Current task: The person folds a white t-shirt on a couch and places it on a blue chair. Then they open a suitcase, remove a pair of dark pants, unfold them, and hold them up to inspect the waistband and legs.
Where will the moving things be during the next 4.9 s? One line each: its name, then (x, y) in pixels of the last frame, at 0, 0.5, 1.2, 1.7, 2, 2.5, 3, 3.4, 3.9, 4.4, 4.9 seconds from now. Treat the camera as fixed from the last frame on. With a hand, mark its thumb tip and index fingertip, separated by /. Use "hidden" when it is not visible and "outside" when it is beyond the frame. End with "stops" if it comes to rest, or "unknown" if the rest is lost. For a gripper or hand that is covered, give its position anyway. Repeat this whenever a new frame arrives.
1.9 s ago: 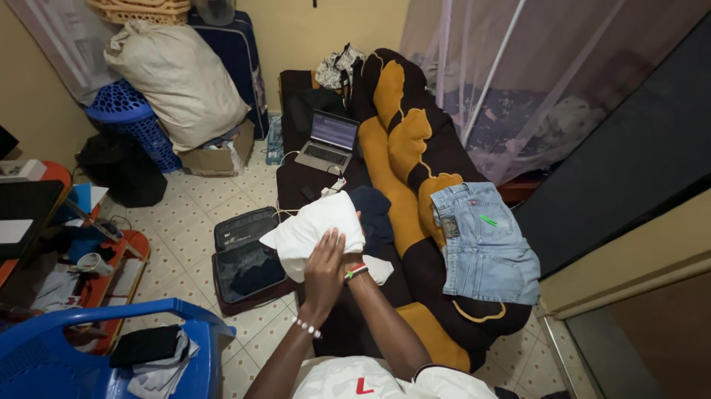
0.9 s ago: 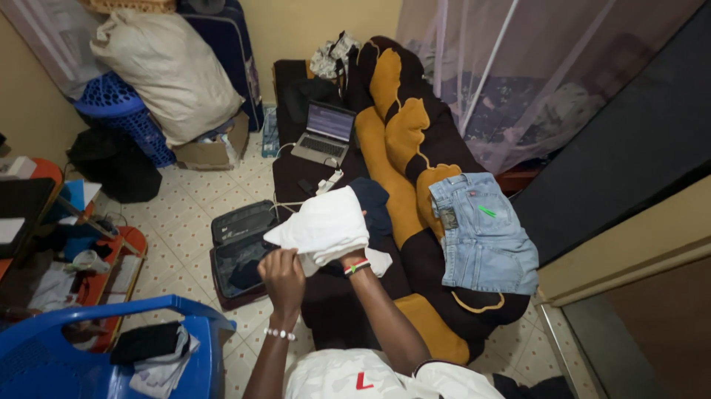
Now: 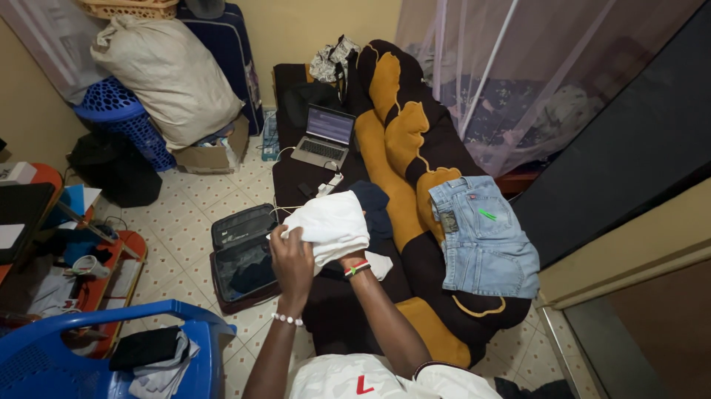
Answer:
white t-shirt: (327, 226) (317, 227) (319, 224) (320, 216) (315, 193) (325, 192) (327, 195) (325, 197) (321, 203) (329, 198) (331, 203)
left hand: (304, 240)/(297, 228) (303, 226)/(300, 223) (294, 243)/(307, 226) (310, 246)/(319, 237) (313, 200)/(318, 198) (311, 201)/(318, 199) (310, 226)/(307, 222) (313, 222)/(312, 218) (313, 224)/(309, 226) (335, 197)/(325, 172) (296, 205)/(282, 187)

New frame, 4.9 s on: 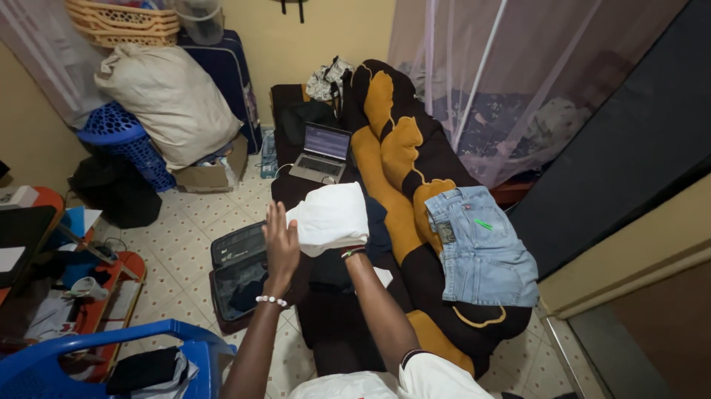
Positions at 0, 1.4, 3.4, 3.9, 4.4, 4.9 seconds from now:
white t-shirt: (328, 217) (327, 219) (280, 231) (282, 219) (329, 199) (330, 199)
left hand: (294, 220)/(279, 202) (309, 251)/(304, 242) (309, 232)/(287, 211) (266, 218)/(283, 202) (297, 182)/(298, 171) (296, 186)/(304, 192)

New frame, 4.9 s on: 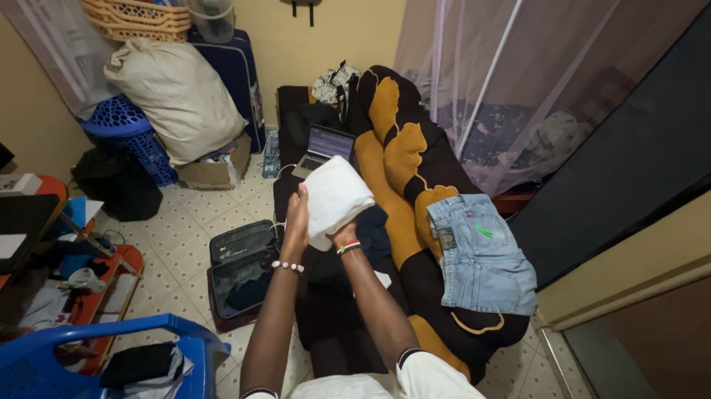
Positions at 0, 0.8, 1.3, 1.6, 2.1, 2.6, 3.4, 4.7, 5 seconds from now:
white t-shirt: (334, 199) (326, 200) (321, 201) (319, 210) (310, 223) (312, 226) (290, 213) (292, 209) (298, 211)
left hand: (301, 185)/(308, 192) (259, 233)/(252, 235) (279, 219)/(306, 209) (272, 224)/(260, 228) (280, 227)/(284, 196) (290, 233)/(298, 188) (263, 212)/(268, 201) (273, 219)/(274, 207) (277, 218)/(279, 210)

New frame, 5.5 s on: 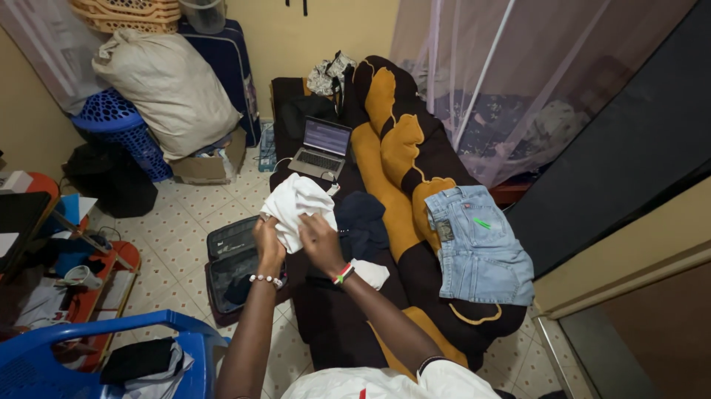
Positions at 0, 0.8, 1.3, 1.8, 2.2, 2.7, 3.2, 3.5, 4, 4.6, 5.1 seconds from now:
white t-shirt: (297, 208) (293, 210) (294, 211) (295, 213) (293, 214) (295, 209) (335, 220) (325, 222) (320, 225) (319, 216) (288, 222)
left hand: (276, 216)/(277, 207) (269, 222)/(270, 211) (268, 218)/(281, 209) (268, 219)/(282, 211) (270, 221)/(271, 209) (289, 223)/(283, 212) (321, 201)/(319, 185) (353, 223)/(340, 191) (347, 219)/(340, 188) (315, 198)/(302, 170) (306, 206)/(300, 179)
right hand: (300, 228)/(300, 218) (314, 219)/(317, 217) (331, 196)/(332, 191) (333, 208)/(322, 193) (321, 193)/(319, 182) (312, 194)/(318, 179) (357, 213)/(333, 202) (355, 215)/(330, 199) (329, 218)/(326, 198) (335, 201)/(317, 188) (317, 205)/(297, 195)

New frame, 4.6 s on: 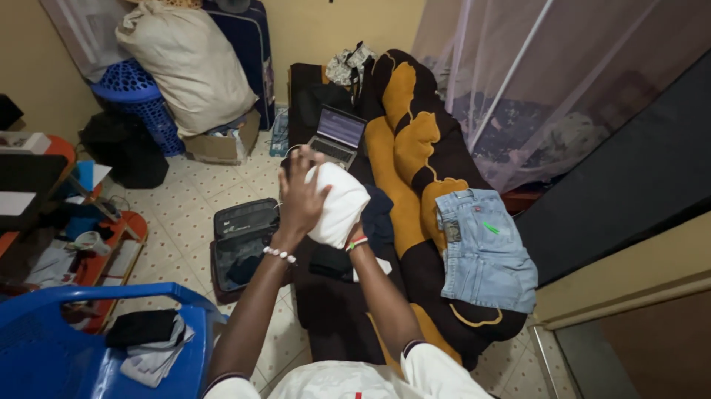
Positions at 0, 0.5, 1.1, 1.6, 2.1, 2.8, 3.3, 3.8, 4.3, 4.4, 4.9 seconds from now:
white t-shirt: (333, 204) (311, 207) (252, 216) (218, 226) (165, 255) (132, 321) (136, 358) (164, 367) (147, 391) stops
left hand: (330, 186)/(319, 156) (321, 193)/(316, 165) (264, 213)/(259, 187) (221, 217)/(214, 195) (143, 254)/(124, 236) (111, 315)/(87, 305) (103, 349)/(82, 348) (127, 356)/(114, 361) (186, 288)/(176, 275) (199, 274)/(189, 263) (231, 250)/(225, 243)
right hand: (348, 190)/(330, 176) (329, 193)/(309, 182) (267, 202)/(259, 186) (231, 206)/(204, 206) (172, 230)/(143, 239) (124, 289)/(97, 307) (111, 331)/(92, 345) (162, 347)/(156, 362) (237, 274)/(236, 279) (241, 260)/(240, 264) (257, 240)/(257, 243)

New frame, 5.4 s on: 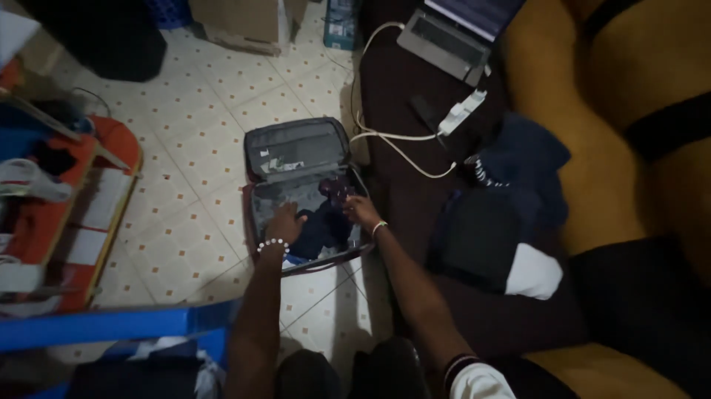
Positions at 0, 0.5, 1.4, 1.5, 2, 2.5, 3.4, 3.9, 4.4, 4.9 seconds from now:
dark navy pants: (320, 228) (320, 228) (315, 228) (316, 229) (307, 225) (308, 227) (304, 213) (298, 200) (301, 202) (300, 188)
maroon patterned cloth: (336, 191) (336, 191) (336, 190) (336, 190) (330, 192) (330, 199) (337, 220) (333, 207) (334, 203) (334, 225)
left hand: (305, 218)/(295, 204) (313, 207)/(301, 194) (307, 211)/(297, 202) (312, 218)/(302, 208) (313, 237)/(300, 209) (299, 216)/(297, 211) (283, 200)/(275, 194) (278, 192)/(266, 190) (277, 187)/(270, 183) (275, 166)/(270, 156)
right hand: (346, 195)/(342, 199) (338, 200)/(335, 198) (340, 196)/(344, 190) (337, 194)/(341, 189) (334, 201)/(343, 178) (339, 194)/(342, 190) (332, 213)/(331, 201) (342, 178)/(345, 177) (344, 177)/(345, 181) (336, 166)/(338, 169)

